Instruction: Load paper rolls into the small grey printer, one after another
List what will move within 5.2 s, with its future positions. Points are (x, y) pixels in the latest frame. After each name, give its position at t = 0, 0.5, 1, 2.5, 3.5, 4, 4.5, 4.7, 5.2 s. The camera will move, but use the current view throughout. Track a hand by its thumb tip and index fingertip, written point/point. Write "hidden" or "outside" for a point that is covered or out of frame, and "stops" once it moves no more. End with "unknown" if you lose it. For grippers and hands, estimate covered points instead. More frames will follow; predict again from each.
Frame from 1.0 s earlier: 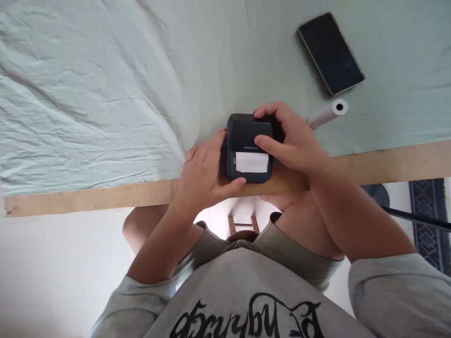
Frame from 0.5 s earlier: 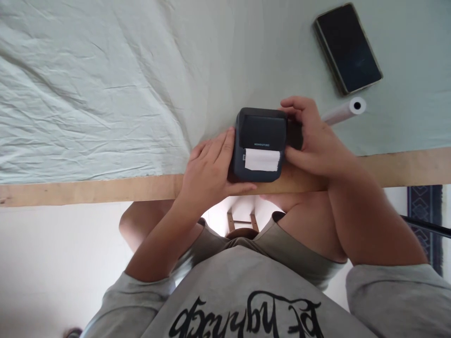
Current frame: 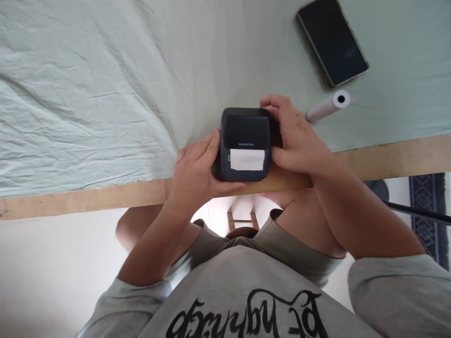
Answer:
thin paper roll with wide black core: (247, 160) (247, 160) (247, 160) (373, 49) (286, 101) stops
thicker paper roll with narrow core: (330, 106) (330, 106) (330, 106) (330, 106) (330, 106) (331, 103) (353, 91) (252, 132) (244, 130)
left hand: (250, 186)/(225, 130) (240, 169)/(226, 131) (233, 163)/(222, 131) (213, 167)/(224, 131) (223, 164)/(223, 131) (223, 165)/(223, 130) (224, 163)/(221, 131) (228, 164)/(220, 131) (229, 165)/(222, 133)
right hand: (273, 150)/(256, 109) (271, 144)/(258, 110) (251, 145)/(251, 120) (296, 89)/(300, 23) (301, 116)/(327, 54) (309, 117)/(330, 80) (306, 119)/(346, 82) (260, 137)/(251, 121) (250, 134)/(249, 143)

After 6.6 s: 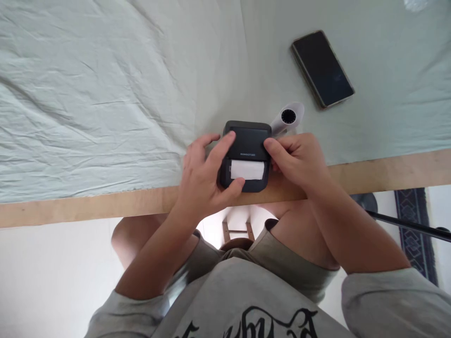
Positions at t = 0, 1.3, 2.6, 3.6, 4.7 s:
thicker paper roll with narrow core: (247, 170) (247, 170) (247, 170) (247, 170) (253, 146)
left hand: (244, 177)/(233, 137) (243, 190)/(226, 144) (248, 194)/(226, 140) (235, 179)/(226, 141) (229, 183)/(221, 143)
right hand: (259, 140)/(283, 166) (256, 144)/(280, 164) (253, 182)/(276, 163) (265, 133)/(281, 133) (265, 152)/(251, 129)

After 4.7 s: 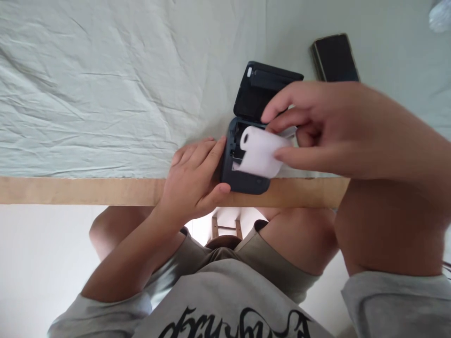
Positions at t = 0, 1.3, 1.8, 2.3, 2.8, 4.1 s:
thin paper roll with wide black core: hidden (302, 123) (321, 149) (265, 130) (256, 134) (254, 155)
thicker paper roll with narrow core: (264, 148) hidden (351, 125) stops
left hand: (233, 185)/(226, 139) (232, 182)/(231, 134) (234, 182)/(230, 137) (238, 183)/(228, 138) (238, 164)/(221, 117) (240, 167)/(226, 107)
right hand: (274, 156)/(263, 130) (289, 131)/(299, 107) (304, 152)/(311, 134) (261, 137)/(257, 129) (255, 137)/(256, 143) (301, 135)/(313, 92)

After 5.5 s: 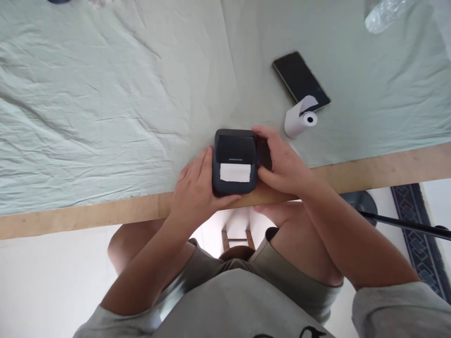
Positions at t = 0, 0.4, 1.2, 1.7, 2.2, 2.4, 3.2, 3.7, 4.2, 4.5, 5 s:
thin paper roll with wide black core: (235, 173) (235, 173) (235, 173) (235, 173) (236, 158) (237, 152) (274, 133) (268, 131) stops
left hand: (241, 195)/(214, 146) (240, 195)/(218, 146) (230, 176)/(214, 143) (231, 178)/(213, 144) (213, 178)/(214, 146) (211, 181)/(214, 146) (215, 181)/(214, 146) (216, 180)/(214, 146) stops
right hand: (260, 169)/(248, 131) (259, 168)/(251, 125) (244, 167)/(244, 135) (251, 117)/(261, 121) (240, 153)/(234, 145) (240, 156)/(241, 142) (257, 139)/(269, 133) (279, 138)/(284, 121) (290, 137)/(291, 119) (289, 136)/(288, 116) (291, 136)/(294, 110)

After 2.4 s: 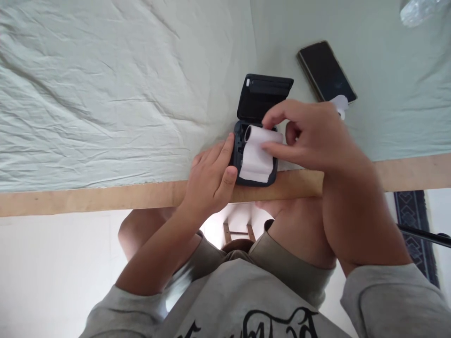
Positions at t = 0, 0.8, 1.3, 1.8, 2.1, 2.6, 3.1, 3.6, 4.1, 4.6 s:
thin paper roll with wide black core: (262, 142) (301, 125) (293, 123) stops
thicker paper roll with narrow core: (339, 108) (339, 108) (339, 108) (321, 121) (322, 119) (323, 122) (322, 121) (338, 113) (274, 120) (260, 139)
left hand: (236, 170)/(234, 136) (239, 169)/(233, 135) (240, 169)/(233, 135) (241, 169)/(234, 134) (240, 167)/(234, 133) (241, 167)/(235, 132) (242, 167)/(234, 132) (243, 166)/(231, 134) (253, 187)/(245, 152) (255, 192)/(247, 158)
right hand: (262, 147)/(265, 132) (280, 131)/(293, 125) (304, 131)/(314, 112) (310, 132)/(314, 113) (310, 131)/(312, 109) (311, 131)/(318, 104) (308, 132)/(323, 99) (324, 124)/(359, 86) (270, 134)/(267, 118) (268, 145)/(258, 139)

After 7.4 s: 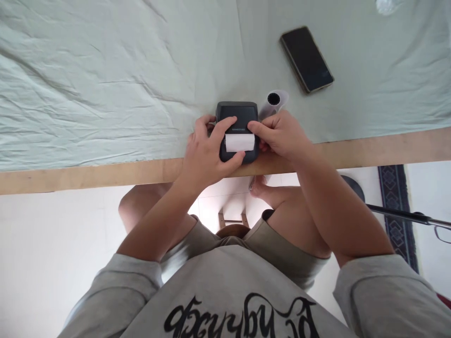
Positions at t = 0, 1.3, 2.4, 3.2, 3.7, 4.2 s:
thicker paper roll with narrow core: (240, 142) (240, 142) (240, 142) (243, 127) (345, 75) (330, 89)
left hand: (241, 154)/(230, 120) (237, 168)/(220, 125) (232, 146)/(221, 126) (223, 145)/(221, 125) (220, 143)/(221, 127) (223, 144)/(220, 124)
right hand: (241, 124)/(262, 145) (252, 122)/(262, 146) (236, 99)/(243, 103) (251, 128)/(236, 112) (346, 71)/(307, 78) (307, 97)/(320, 92)

